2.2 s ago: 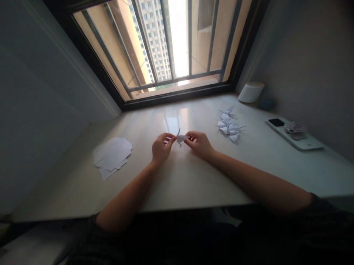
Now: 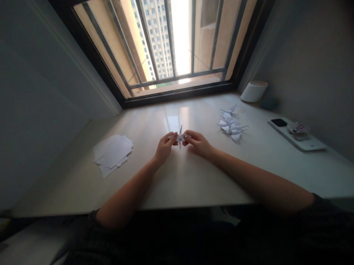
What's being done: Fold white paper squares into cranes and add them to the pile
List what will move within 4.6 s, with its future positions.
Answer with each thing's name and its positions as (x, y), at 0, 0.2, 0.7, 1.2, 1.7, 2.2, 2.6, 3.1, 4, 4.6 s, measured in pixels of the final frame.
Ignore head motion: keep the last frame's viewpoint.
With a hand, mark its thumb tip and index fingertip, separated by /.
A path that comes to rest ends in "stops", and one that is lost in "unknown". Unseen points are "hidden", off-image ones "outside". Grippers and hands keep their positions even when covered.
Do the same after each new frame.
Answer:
white paper crane: (180, 137) (180, 136) (179, 135) (181, 138) (181, 138) (179, 136) (184, 133) (183, 137) (188, 142) (185, 141)
left hand: (178, 133)/(179, 141) (175, 133)/(177, 140) (173, 131)/(176, 139) (178, 134)/(178, 142) (177, 135)/(177, 141) (176, 134)/(174, 141) (174, 132)/(180, 138) (183, 140)/(177, 133) (186, 144)/(186, 140) (184, 142)/(184, 138)
right hand: (184, 136)/(185, 142) (184, 135)/(185, 141) (184, 134)/(185, 140) (183, 134)/(186, 141) (185, 134)/(185, 141) (187, 131)/(185, 131) (187, 134)/(181, 129) (186, 137)/(180, 134) (186, 140)/(182, 141) (186, 140)/(190, 146)

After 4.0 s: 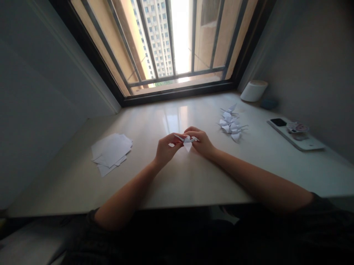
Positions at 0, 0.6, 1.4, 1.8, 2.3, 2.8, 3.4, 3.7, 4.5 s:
white paper crane: (188, 141) (185, 140) (179, 135) (180, 136) (180, 136) (178, 134) (179, 134) (180, 133) (214, 126)
left hand: (186, 143)/(186, 139) (184, 142)/(184, 138) (177, 137)/(177, 131) (177, 137)/(179, 133) (177, 137)/(179, 132) (175, 136)/(176, 130) (174, 132)/(174, 131) (174, 131)/(173, 131) (175, 131)/(177, 132)
right hand: (186, 139)/(182, 141) (186, 139)/(189, 145) (180, 140)/(181, 146) (179, 143)/(181, 146) (179, 144)/(181, 146) (187, 131)/(186, 130) (186, 134)/(187, 135) (186, 133)/(188, 135) (223, 125)/(224, 124)

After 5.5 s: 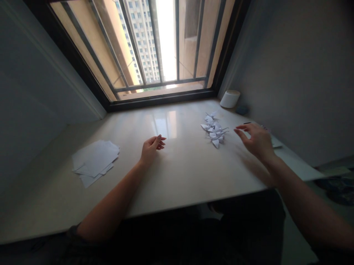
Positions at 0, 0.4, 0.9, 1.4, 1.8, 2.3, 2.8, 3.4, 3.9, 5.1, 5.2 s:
smartphone in a white case: (271, 138) (271, 138) (258, 130) (259, 123) (262, 118) (266, 122) (262, 122) stops
right hand: (236, 132)/(237, 129) (246, 142)/(252, 135) (246, 132)/(252, 130) (256, 127)/(261, 124) (261, 123)/(265, 119) (259, 129)/(263, 120) (271, 125)/(267, 123) stops

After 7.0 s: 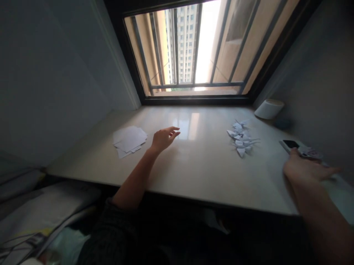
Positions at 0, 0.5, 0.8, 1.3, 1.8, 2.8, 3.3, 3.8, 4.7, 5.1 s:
white paper square: (132, 138) (132, 138) (131, 137) (133, 139) (149, 122) (187, 132) (191, 132) (190, 133) (190, 135) (188, 137)
left hand: (180, 134)/(179, 131) (143, 147)/(137, 141) (139, 145)/(137, 149) (138, 145)/(135, 147) (147, 126)/(142, 127) (183, 129)/(181, 130) (191, 135)/(189, 132) (188, 133)/(187, 128) (188, 135)/(187, 130) (188, 135)/(189, 134)

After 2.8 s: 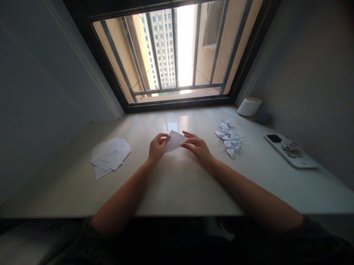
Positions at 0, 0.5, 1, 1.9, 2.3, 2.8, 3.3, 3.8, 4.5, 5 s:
left hand: (171, 137)/(169, 138) (179, 143)/(178, 139) (176, 141)/(175, 135) (176, 143)/(175, 137) (177, 143)/(178, 142) (173, 140)/(173, 142) (171, 139)/(171, 141) (170, 138)/(170, 141) (173, 139)/(172, 144) (176, 141)/(174, 148)
right hand: (181, 145)/(182, 145) (186, 138)/(185, 140) (183, 142)/(182, 136) (183, 143)/(182, 137) (182, 144)/(180, 138) (185, 140)/(185, 136) (187, 137)/(187, 138) (188, 136)/(187, 139) (186, 137)/(184, 141) (179, 145)/(179, 145)

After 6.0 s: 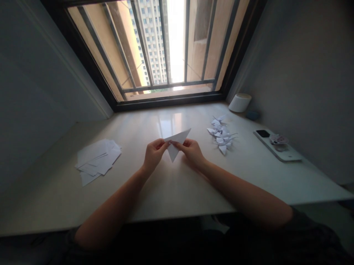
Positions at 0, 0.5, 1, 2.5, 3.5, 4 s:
right hand: (175, 142)/(173, 142) (174, 142)/(175, 146) (175, 142)/(176, 147) (175, 144)/(175, 146) (177, 140)/(179, 145) (184, 133)/(185, 135)

